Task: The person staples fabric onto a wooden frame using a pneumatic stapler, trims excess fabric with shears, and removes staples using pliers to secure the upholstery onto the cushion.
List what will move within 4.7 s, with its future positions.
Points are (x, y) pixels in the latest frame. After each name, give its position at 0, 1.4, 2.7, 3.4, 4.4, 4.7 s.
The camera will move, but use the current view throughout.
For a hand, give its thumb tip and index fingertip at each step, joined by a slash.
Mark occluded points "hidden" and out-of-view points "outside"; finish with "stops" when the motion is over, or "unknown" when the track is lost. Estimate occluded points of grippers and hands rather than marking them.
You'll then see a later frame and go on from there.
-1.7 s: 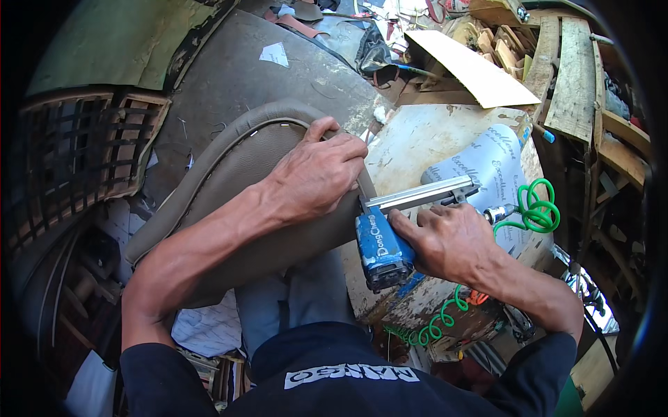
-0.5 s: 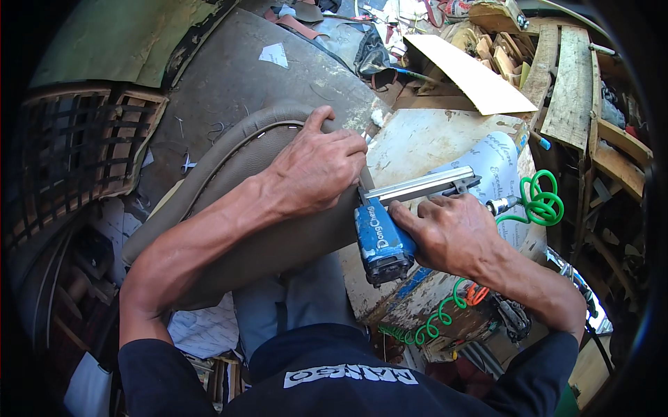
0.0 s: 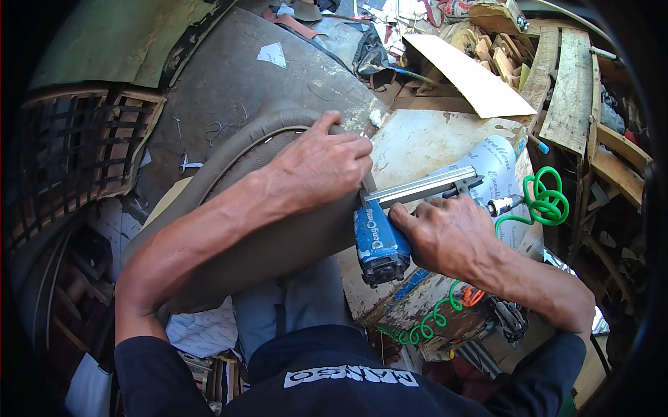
blue pneumatic stapler: (388, 229) (383, 226) (377, 214) (376, 212) stops
left hand: (349, 181)/(350, 170) (339, 163)/(336, 153) (335, 154)/(332, 149) (327, 150)/(326, 145) (333, 153)/(333, 143) (312, 157)/(312, 115)
right hand: (420, 233)/(405, 209) (417, 228)/(395, 199) (410, 208)/(394, 185) (408, 212)/(390, 180) (413, 199)/(398, 178) (407, 204)/(393, 175)

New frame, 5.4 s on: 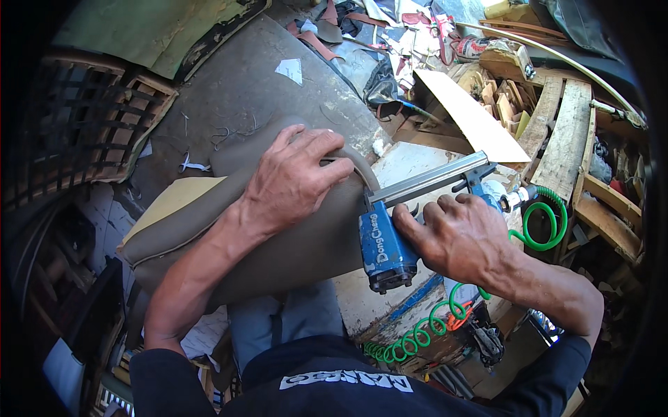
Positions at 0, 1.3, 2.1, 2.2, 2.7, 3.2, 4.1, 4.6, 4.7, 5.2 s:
blue pneumatic stapler: (392, 231) (385, 223) (384, 223) (383, 223) (387, 216) (429, 293) (438, 318) stops
left hand: (337, 179)/(346, 166) (352, 173)/(353, 163) (340, 180)/(341, 146) (341, 179)/(341, 145) (345, 187)/(347, 152) (320, 190)/(352, 172) (320, 205)/(346, 183) (320, 201)/(346, 182) (321, 205)/(348, 186) (333, 199)/(361, 181)
right hand: (422, 234)/(407, 205) (417, 221)/(406, 200) (414, 219)/(406, 194) (412, 219)/(403, 193) (408, 196)/(414, 187) (438, 310)/(445, 279) (406, 189)/(404, 180) (403, 160)/(399, 158) (383, 168)/(402, 165) (394, 225)/(402, 215)

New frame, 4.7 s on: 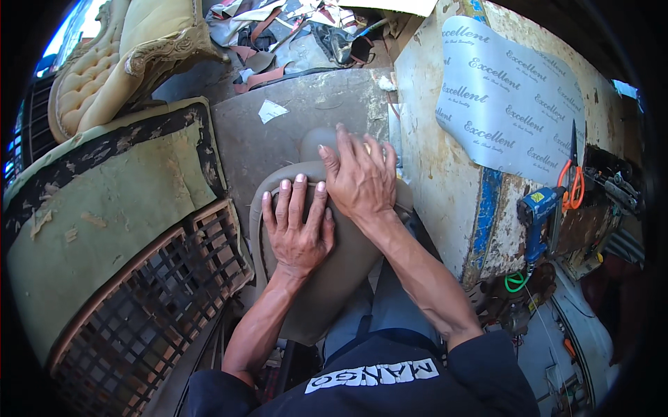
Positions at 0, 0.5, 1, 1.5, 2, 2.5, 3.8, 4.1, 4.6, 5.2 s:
left hand: (323, 214)/(321, 187) (324, 204)/(323, 176) (377, 213)/(382, 195) (368, 217)/(385, 200) (365, 228)/(381, 200) (358, 227)/(376, 202) (300, 220)/(300, 191) (301, 218)/(304, 191) (305, 230)/(302, 203) (343, 247)/(325, 217)
right hand: (327, 149)/(346, 123) (402, 168)/(407, 149) (386, 222)/(397, 211) (391, 213)/(398, 203) (390, 225)/(391, 213) (381, 209)/(401, 181) (321, 193)/(330, 164) (322, 197)/(328, 162) (327, 194)/(335, 163) (350, 197)/(354, 162)

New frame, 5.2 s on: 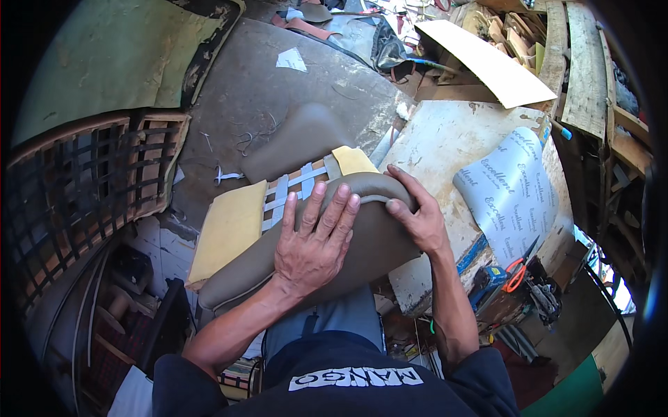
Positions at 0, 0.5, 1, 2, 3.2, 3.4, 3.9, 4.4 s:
orange-handled shears: (520, 267) (520, 267) (520, 267) (520, 267) (520, 267) (511, 249) (518, 240) (560, 272)
left hand: (342, 234)/(353, 198) (350, 252)/(344, 219) (315, 277)/(300, 250) (223, 290)/(201, 276) (218, 265)/(208, 279) (214, 264)/(207, 276) (218, 259)/(220, 268) (224, 275)/(226, 281)
right hand: (391, 195)/(397, 165) (353, 155)/(376, 114) (310, 179)/(315, 132) (255, 245)/(245, 214) (506, 264)/(518, 257) (492, 264)/(505, 259) (518, 243)/(516, 243) (550, 266)/(549, 253)

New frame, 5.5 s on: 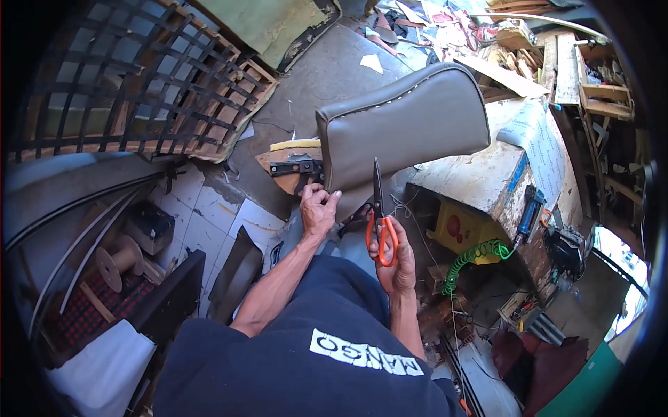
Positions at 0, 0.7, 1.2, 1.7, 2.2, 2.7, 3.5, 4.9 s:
blue pneumatic stapler: (531, 208) (531, 208) (531, 208) (536, 221) (452, 227) (389, 180) (374, 181) (359, 171)
orange-handled shears: (381, 221) (552, 200) (532, 202) stops
left hand: (337, 193)/(326, 201) (321, 188)/(310, 195) (325, 186)/(317, 191) (324, 183)/(316, 180) (348, 191)/(354, 194) (354, 182)/(353, 175) (337, 170)/(343, 168) (336, 168)/(338, 165)
right hand: (409, 244)/(392, 216) (548, 195)/(555, 200) (536, 206)/(548, 205) (555, 199)/(565, 202) (447, 219)/(456, 218) (378, 199)/(383, 191) (355, 200)/(359, 192) (344, 195)/(353, 187)

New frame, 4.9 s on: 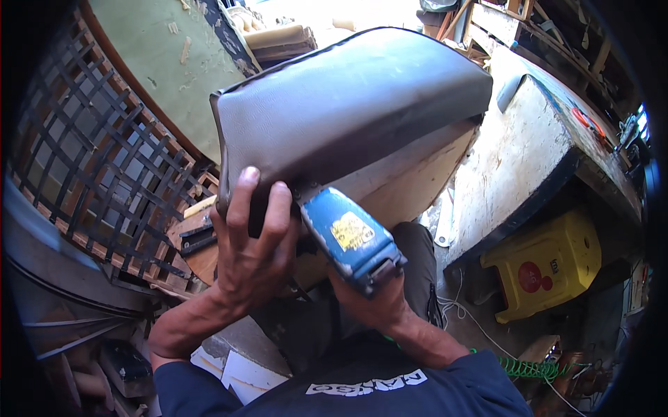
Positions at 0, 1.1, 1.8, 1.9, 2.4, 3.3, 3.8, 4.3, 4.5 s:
blue pneumatic stapler: (347, 235) (396, 219) (388, 223) (387, 220) (354, 227) (388, 203) (408, 193) (436, 193) (436, 182)
left hand: (285, 216)/(282, 201) (342, 113)/(341, 67) (312, 163)/(360, 91) (313, 163)/(363, 91) (308, 144)/(360, 95) (309, 161)/(362, 100) (310, 156)/(364, 101) (337, 156)/(356, 92) (391, 35)/(371, 31)
right hand: (322, 273)/(332, 247) (381, 243)/(388, 239) (372, 249)/(370, 236) (367, 250)/(372, 233) (341, 255)/(363, 208) (371, 229)/(377, 214) (393, 215)/(398, 211) (424, 212)/(429, 208) (428, 202)/(431, 203)

